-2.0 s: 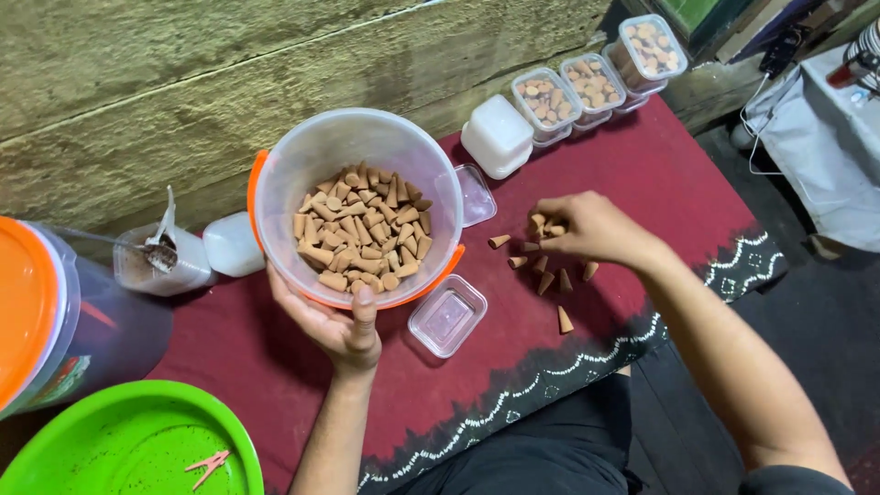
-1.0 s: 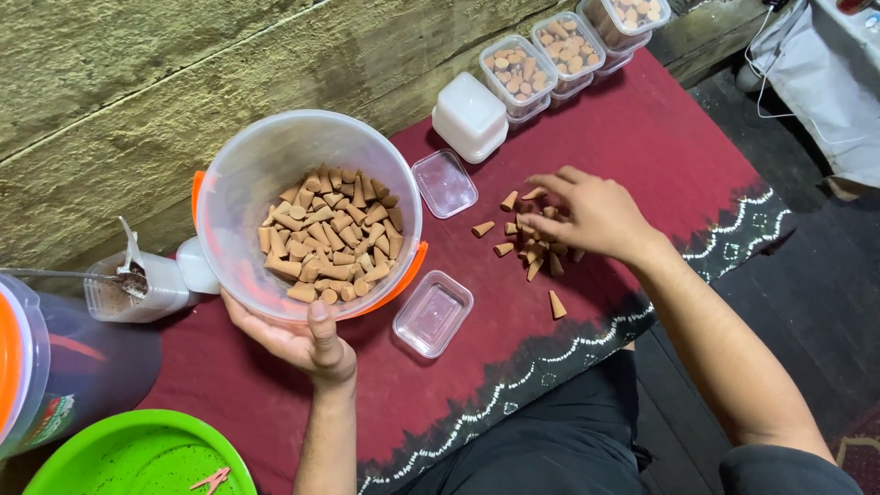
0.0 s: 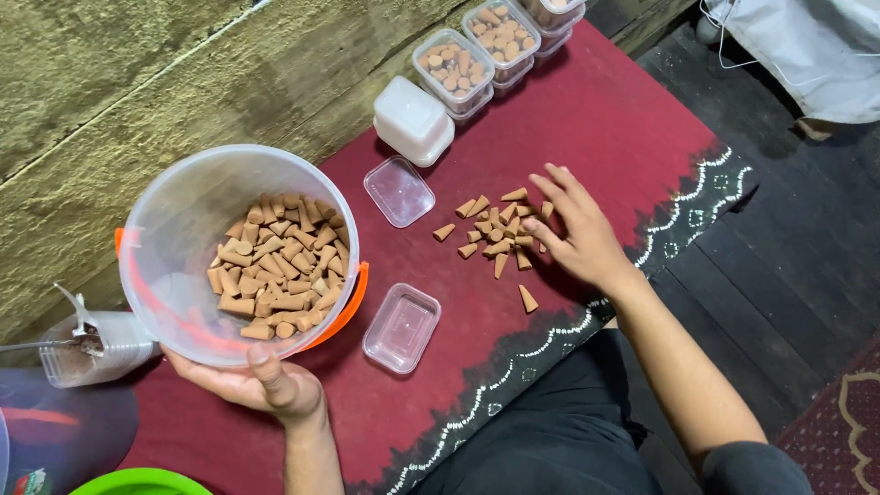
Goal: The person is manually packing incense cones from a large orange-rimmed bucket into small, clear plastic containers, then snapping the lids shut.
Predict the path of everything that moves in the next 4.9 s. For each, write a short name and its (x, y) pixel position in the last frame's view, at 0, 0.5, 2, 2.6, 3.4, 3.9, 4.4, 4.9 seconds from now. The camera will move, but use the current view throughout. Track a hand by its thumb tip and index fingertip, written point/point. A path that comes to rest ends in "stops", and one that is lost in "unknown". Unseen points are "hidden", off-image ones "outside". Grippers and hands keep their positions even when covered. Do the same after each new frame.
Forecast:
clear bucket with orange handle: (241, 257) (251, 258) (226, 265) (236, 281) (247, 271) (249, 279) (243, 279) (239, 278)
handful of brown incense cones: (500, 230) (501, 230) (477, 248) stops
left hand: (256, 352)/(165, 333) (254, 351)/(171, 330) (268, 348)/(163, 336) (293, 362)/(176, 340) (295, 362)/(179, 338) (289, 359)/(184, 338) (289, 363)/(183, 339) (286, 361)/(178, 341)
right hand: (528, 222)/(531, 178) (506, 234)/(513, 185) (476, 268)/(463, 256) (320, 301)/(232, 230) (335, 287)/(252, 228) (337, 289)/(265, 240) (340, 302)/(296, 254) (329, 279)/(313, 269)

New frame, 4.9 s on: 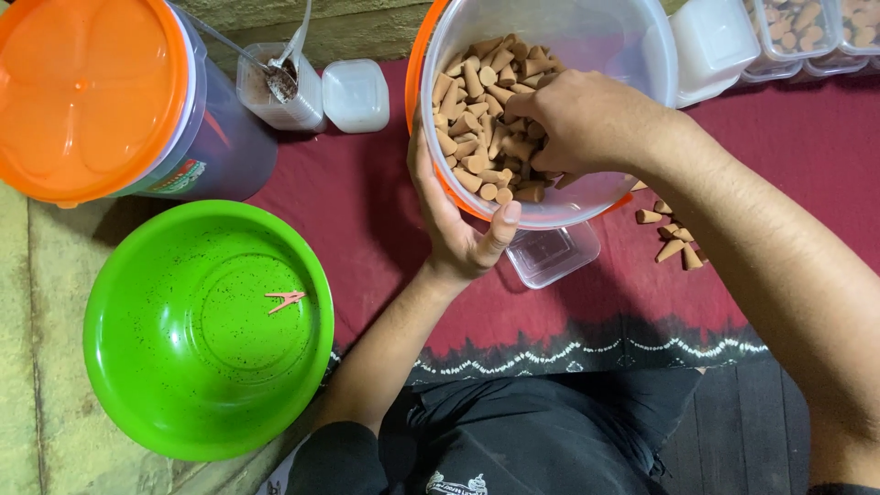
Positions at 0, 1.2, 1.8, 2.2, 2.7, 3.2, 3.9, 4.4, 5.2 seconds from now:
clear bucket with orange handle: (545, 96) (545, 98) (533, 93) (524, 88) (529, 79) (507, 76) stops
small clear plastic container: (553, 250) (553, 250) (553, 250) (553, 250) (553, 250) (553, 250) (572, 261) (583, 263) (583, 263)
handful of brown incense cones: (533, 138) (679, 70) (671, 215) (645, 199) (643, 205) (640, 220) (660, 218) stops
dark brown incense cone: hidden hidden hidden hidden (629, 195) (629, 195) (629, 195) (647, 226) (679, 282)
left hand: (512, 208)/(427, 124) (514, 205)/(426, 126) (510, 208)/(425, 125) (500, 202)/(421, 120) (488, 152)/(427, 83) (455, 125)/(392, 76) (591, 288)/(587, 241) (614, 184)/(597, 173) (704, 300)/(706, 287)
right hand: (546, 158)/(530, 139) (632, 112)/(621, 66) (669, 233)/(658, 195) (652, 222)/(646, 209) (666, 236)/(669, 202) (701, 241)/(692, 223) (699, 288)/(685, 287) (733, 282)/(729, 279) (732, 280)/(729, 273)

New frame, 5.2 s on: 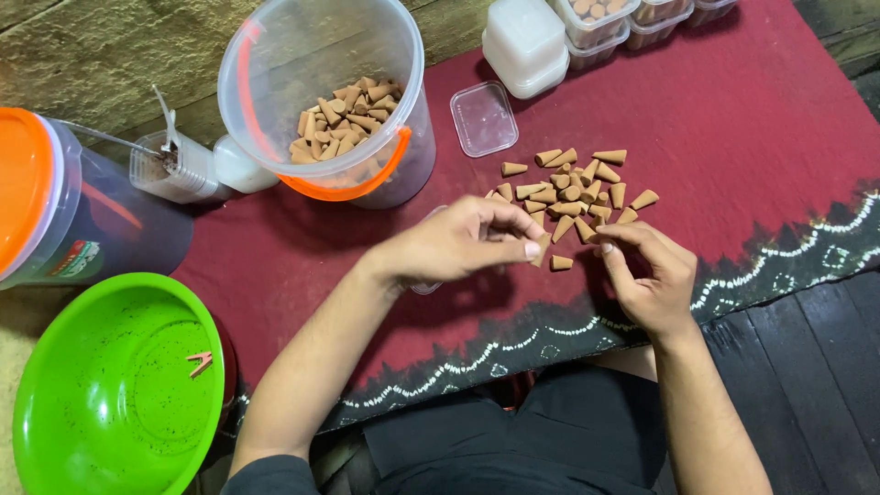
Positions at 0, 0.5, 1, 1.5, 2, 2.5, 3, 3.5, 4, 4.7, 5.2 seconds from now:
small clear plastic container: (426, 275) (426, 275) (426, 275) (426, 275) (426, 275) (426, 275) (426, 275) (429, 256) (422, 275) (409, 299) (408, 297)
dark brown incense cone: (540, 249) (521, 245) (461, 196) (397, 149) (351, 115) (351, 115) (351, 115) hidden hidden hidden hidden
brown incense cone: (561, 263) (561, 263) (561, 263) (561, 263) (555, 264) (548, 266) (444, 229) (448, 237) (451, 246) (445, 263) (442, 265)
left hand: (533, 254)/(544, 243) (501, 250)/(495, 237) (439, 228)/(422, 213) (354, 112)/(355, 79) (573, 283)/(572, 255) (545, 279)/(546, 267) (438, 238)/(439, 225) (445, 241)/(447, 236) (450, 259)/(452, 221) (444, 271)/(446, 262) (440, 275)/(444, 262)
right hand: (603, 237)/(594, 230) (600, 237)/(598, 231) (599, 241)/(595, 236) (597, 239)/(592, 237) (628, 224)/(621, 218) (631, 225)/(627, 218) (601, 230)/(595, 223) (595, 225)/(589, 219) (585, 233)/(581, 226) (560, 229)/(555, 213) (552, 209)/(556, 202)

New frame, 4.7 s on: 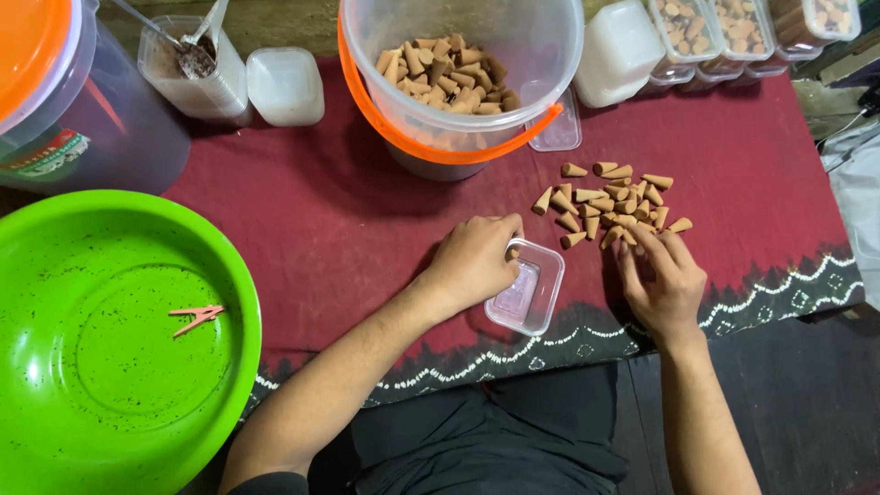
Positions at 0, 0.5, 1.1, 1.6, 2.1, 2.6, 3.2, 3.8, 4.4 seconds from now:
small clear plastic container: (524, 286) (527, 286) (529, 285) (520, 283) (524, 280) (540, 279) (557, 275) (548, 274) (555, 278)
brown incense cone: hidden hidden (592, 256) (557, 259) (524, 263) stops
brown incense cone: hidden hidden hidden (627, 237) (627, 237) (633, 239) (660, 246) (557, 258) (545, 264)
left hand: (511, 261)/(513, 252) (508, 264)/(513, 252) (512, 267)/(517, 254) (519, 248)/(519, 255) (517, 235)/(521, 251) (527, 227)/(518, 252) (543, 215)/(527, 248) (538, 223)/(524, 250) (540, 229)/(518, 258)
right hand: (622, 240)/(626, 225) (608, 220)/(615, 214) (601, 262)/(593, 254) (541, 269)/(533, 262) (547, 272)/(537, 270) (647, 242)/(658, 223) (666, 261)/(663, 253) (569, 267)/(563, 269) (562, 269)/(552, 267)

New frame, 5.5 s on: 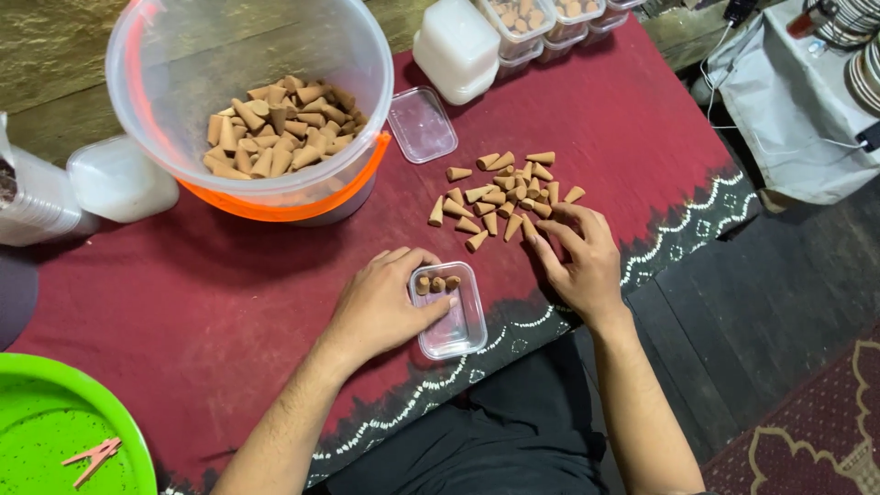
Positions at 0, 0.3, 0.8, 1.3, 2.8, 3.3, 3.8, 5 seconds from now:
brown incense cone: (529, 228) (529, 247) (511, 296) (436, 298) (421, 298) stops
brown incense cone: (513, 227) (513, 227) (513, 227) (513, 227) (513, 227) (509, 228) (492, 230) (460, 294)
left hand: (450, 304)/(439, 273) (450, 301)/(438, 271) (447, 262)/(434, 264) (430, 249)/(432, 264) stops
right hand: (531, 232)/(538, 225) (523, 249)/(532, 240) (499, 311)/(515, 290) (435, 309)/(431, 299) (492, 282)/(488, 270) (508, 241)/(511, 220) (492, 240)/(492, 220) (470, 310)/(466, 288)

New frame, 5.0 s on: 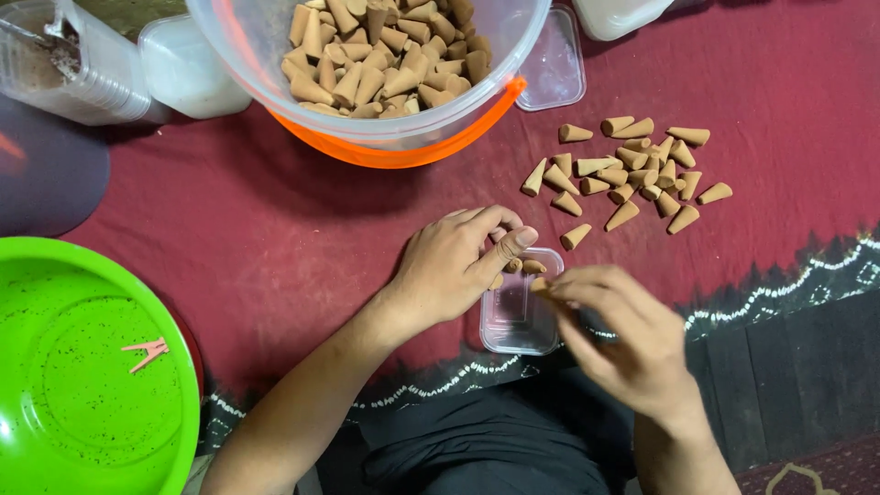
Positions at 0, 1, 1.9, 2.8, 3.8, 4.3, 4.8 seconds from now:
brown incense cone: (540, 287) (509, 280) stops
brown incense cone: (567, 203) (567, 203) (566, 242) (525, 284) stops
brown incense cone: (622, 216) (622, 216) (622, 216) (622, 216) (622, 248) (525, 294) (529, 294)
left hand: (530, 234)/(520, 237) (527, 226)/(520, 232) (530, 234)/(520, 230) (512, 301)/(517, 259) (511, 295)/(516, 255) stops
right hand: (551, 315)/(556, 293) (588, 268)/(586, 250) (577, 258)/(569, 249) (536, 288)/(536, 282) (623, 260)/(624, 233) (537, 310)/(532, 303) (584, 280)/(584, 255)

